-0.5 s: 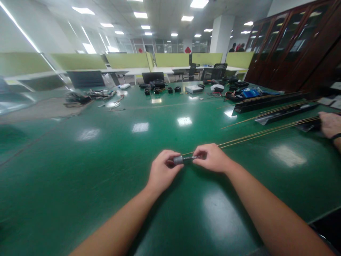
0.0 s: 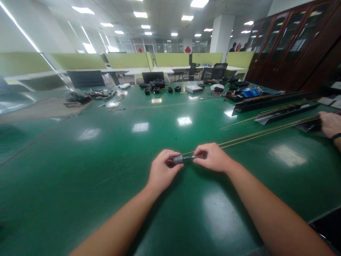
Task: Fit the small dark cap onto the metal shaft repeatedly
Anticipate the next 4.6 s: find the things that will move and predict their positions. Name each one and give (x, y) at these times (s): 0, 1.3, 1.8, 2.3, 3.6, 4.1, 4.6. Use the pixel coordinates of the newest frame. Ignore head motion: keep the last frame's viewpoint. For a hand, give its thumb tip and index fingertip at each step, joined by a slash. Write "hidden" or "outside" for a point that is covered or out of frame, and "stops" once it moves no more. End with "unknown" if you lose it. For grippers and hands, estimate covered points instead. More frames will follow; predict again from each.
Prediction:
gray cylindrical part with metal shaft: (180, 160) hidden hidden hidden hidden hidden (92, 179)
small dark cap: (200, 156) (187, 162) (188, 164) hidden hidden hidden hidden
right hand: (195, 161)/(195, 159) (182, 168)/(184, 165) (182, 172)/(184, 168) (184, 174)/(186, 170) (186, 186)/(185, 182) (186, 187)/(185, 182) (187, 183)/(185, 177)

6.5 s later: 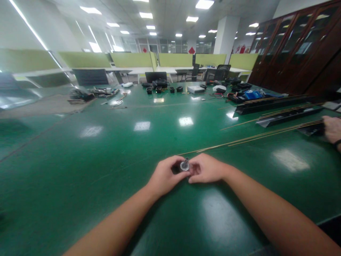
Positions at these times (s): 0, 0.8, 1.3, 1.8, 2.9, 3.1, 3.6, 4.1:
left hand: (189, 173)/(187, 164) (183, 168)/(183, 158) (181, 166)/(182, 162) stops
right hand: (190, 183)/(192, 177) (194, 164)/(189, 163) (189, 168)/(186, 163) (189, 168)/(185, 164) (188, 169)/(187, 168) stops

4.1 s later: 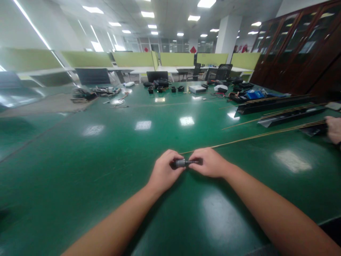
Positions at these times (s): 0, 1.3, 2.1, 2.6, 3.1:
gray cylindrical part with metal shaft: (181, 163) (179, 161) (146, 146) (92, 185) outside
left hand: (183, 166)/(183, 162) (181, 164)/(180, 158) (147, 149)/(148, 146) unknown
right hand: (191, 166)/(190, 165) (192, 162)/(193, 161) (194, 160)/(194, 158) (191, 165)/(191, 163) (191, 166)/(190, 164)

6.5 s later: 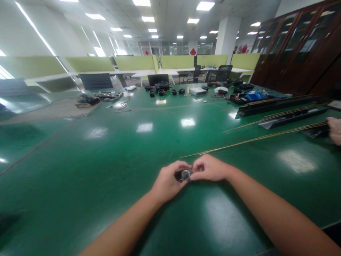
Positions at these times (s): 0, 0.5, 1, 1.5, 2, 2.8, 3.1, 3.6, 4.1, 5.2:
gray cylindrical part with metal shaft: (185, 175) (185, 173) (183, 169) (182, 169) (180, 165) (178, 166) stops
left hand: (189, 179)/(191, 169) (188, 177)/(188, 170) (189, 176)/(186, 168) (189, 175)/(186, 167) (184, 170)/(182, 162) (181, 171)/(181, 165) (183, 174)/(183, 167) stops
right hand: (191, 181)/(195, 179) (189, 178)/(194, 178) (188, 173)/(195, 177) (187, 173)/(195, 177) (187, 178)/(193, 177) (189, 175)/(185, 164) (190, 174)/(185, 166) (190, 174)/(184, 168) (191, 173)/(185, 170) (190, 173)/(188, 171)

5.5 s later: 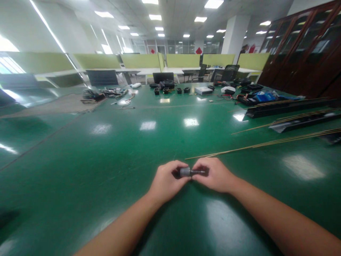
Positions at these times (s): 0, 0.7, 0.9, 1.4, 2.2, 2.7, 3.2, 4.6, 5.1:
gray cylindrical part with metal shaft: (186, 172) (186, 172) (186, 172) (185, 171) (182, 169) (180, 167) (180, 166) (135, 164) (94, 197)
small dark cap: (203, 172) (203, 172) (203, 171) (203, 170) (202, 168) (201, 167) (201, 167) (199, 166) (197, 166)
left hand: (189, 177)/(189, 169) (190, 177)/(188, 169) (189, 176)/(188, 169) (188, 176)/(187, 168) (184, 173)/(185, 166) (181, 171)/(183, 163) (181, 170)/(182, 163) (145, 169)/(139, 162) unknown

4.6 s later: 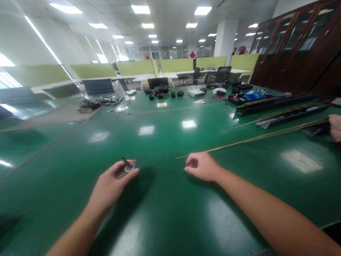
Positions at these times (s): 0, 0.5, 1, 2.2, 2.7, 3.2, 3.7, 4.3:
gray cylindrical part with metal shaft: (128, 166) (91, 196) outside outside (63, 215) (98, 186) (179, 172) (175, 171)
small dark cap: (189, 164) (188, 165) (187, 174) hidden hidden hidden hidden hidden
right hand: (186, 169)/(187, 167) (186, 170)/(187, 168) (183, 182)/(183, 177) (184, 187)/(181, 183) (185, 188)/(182, 184) (185, 189)/(182, 184) (194, 178)/(189, 178) (190, 185)/(188, 183)

